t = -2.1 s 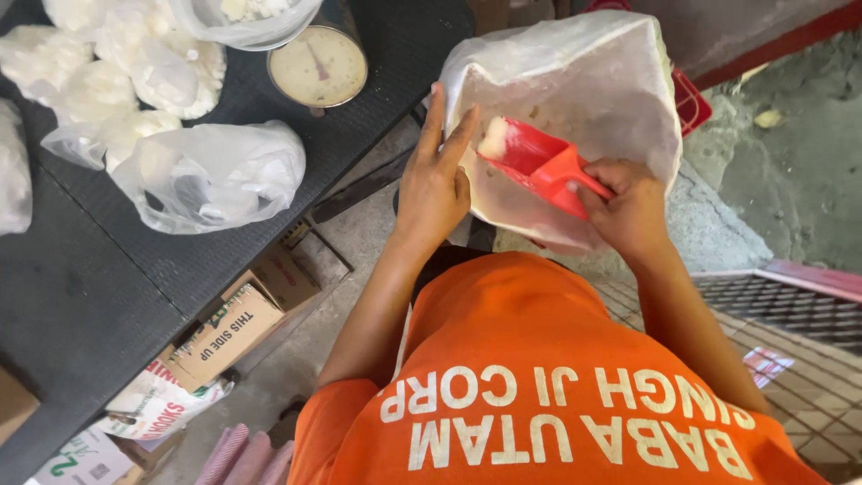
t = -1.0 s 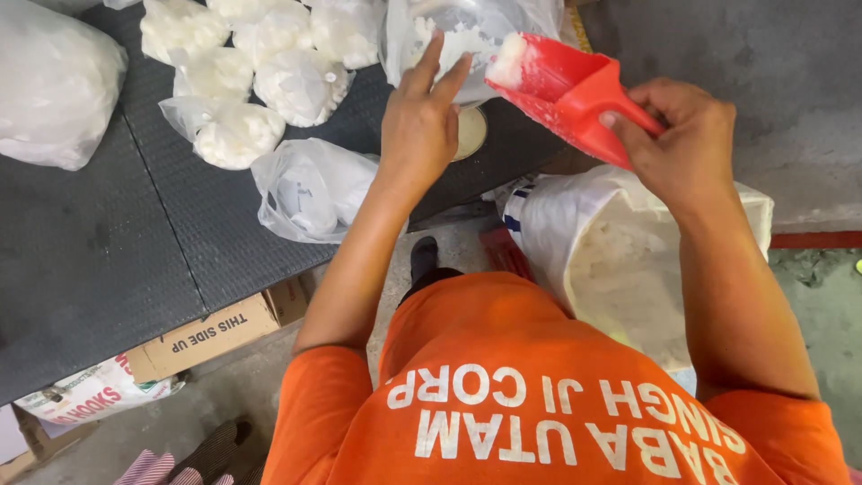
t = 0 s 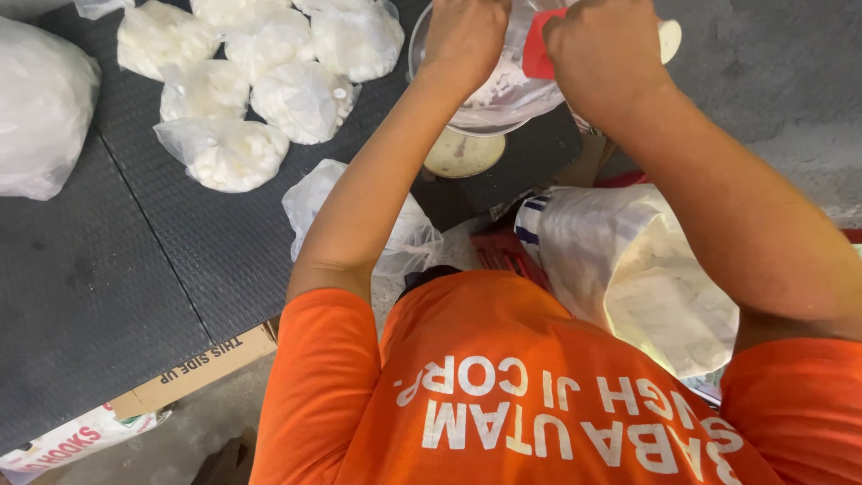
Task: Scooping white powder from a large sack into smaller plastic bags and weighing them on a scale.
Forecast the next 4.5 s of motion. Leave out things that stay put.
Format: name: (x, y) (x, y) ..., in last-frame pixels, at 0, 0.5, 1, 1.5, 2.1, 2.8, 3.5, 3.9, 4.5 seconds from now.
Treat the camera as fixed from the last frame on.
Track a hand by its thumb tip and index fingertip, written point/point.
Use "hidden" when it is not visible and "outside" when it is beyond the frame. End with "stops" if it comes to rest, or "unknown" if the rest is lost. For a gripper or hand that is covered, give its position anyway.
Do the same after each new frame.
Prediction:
red plastic scoop: (543, 44) (549, 55) (569, 66) (657, 150) (717, 218) (624, 244) (608, 248) (642, 256) (692, 222)
left hand: (490, 22)/(496, 18) (493, 29)/(502, 23) (478, 43)/(504, 22) (571, 166)/(587, 139) (615, 220)/(631, 192) (565, 259)/(603, 219) (579, 273)/(611, 230) (584, 255)/(621, 212) (568, 202)/(592, 171)
right hand: (579, 56)/(581, 57) (595, 57)/(593, 59) (622, 81)/(617, 72) (696, 180)/(707, 175) (762, 256)/(772, 255) (643, 256)/(641, 251) (625, 265)/(628, 254) (664, 284)/(675, 277) (740, 261)/(764, 255)

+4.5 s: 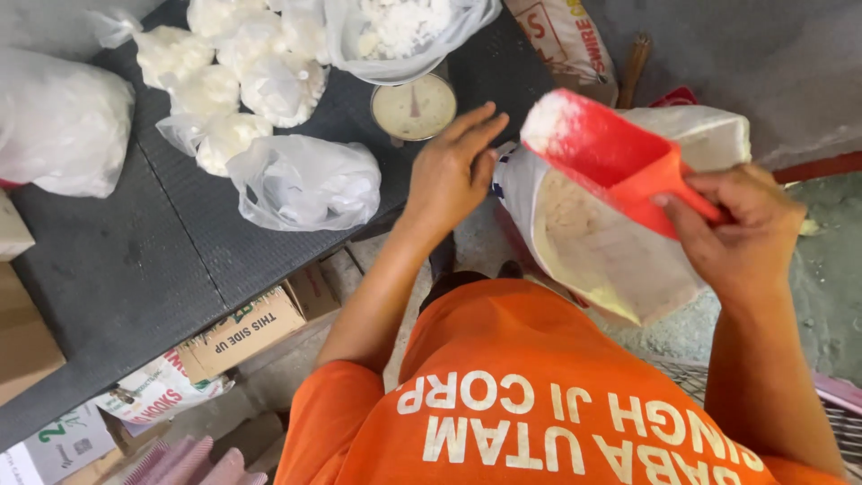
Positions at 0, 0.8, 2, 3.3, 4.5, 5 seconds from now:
red plastic scoop: (616, 162) (506, 55) (451, 22) (632, 127) (598, 185) (570, 212)
left hand: (488, 155)/(503, 120) (384, 92)/(387, 58) (402, 98)/(386, 51) (541, 160)/(555, 118) (529, 189)/(551, 146) (532, 197)/(557, 154)
right hand: (664, 197)/(687, 188) (556, 78)/(570, 64) (492, 28)/(499, 29) (680, 162)/(687, 152) (612, 202)/(612, 194) (597, 234)/(591, 228)

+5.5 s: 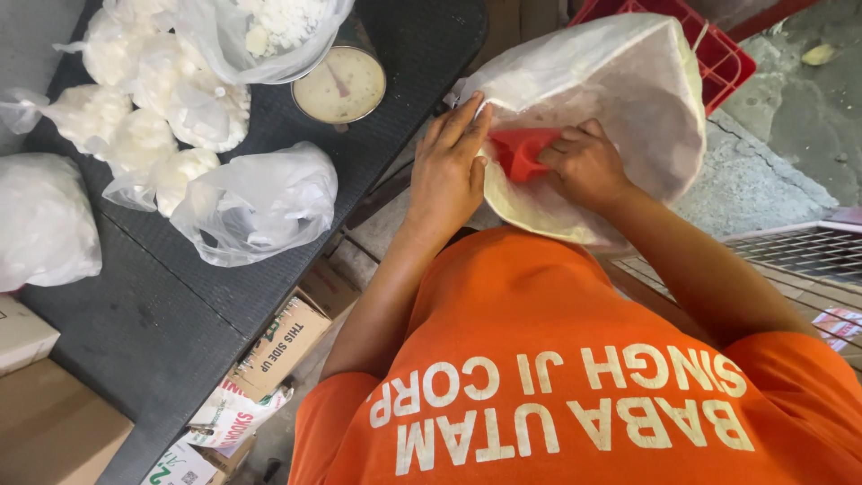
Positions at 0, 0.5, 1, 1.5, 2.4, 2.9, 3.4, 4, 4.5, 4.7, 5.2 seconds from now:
red plastic scoop: (523, 152) (547, 158) (589, 160) (586, 137) (367, 11) outside outside outside outside (313, 1) (446, 23)
left hand: (475, 160)/(486, 105) (472, 152)/(488, 103) (488, 131)/(499, 86) (461, 144)/(464, 107) (272, 89)/(252, 43) (269, 86)/(243, 36) (281, 75)/(231, 24) (270, 81)/(221, 26) (273, 82)/(221, 32) (269, 95)/(212, 46) (409, 151)/(382, 103)
right hand: (553, 177)/(545, 164) (581, 173)/(588, 164) (635, 180)/(648, 160) (649, 158)/(670, 139) outside outside outside outside outside outside (498, 24)/(509, 3)

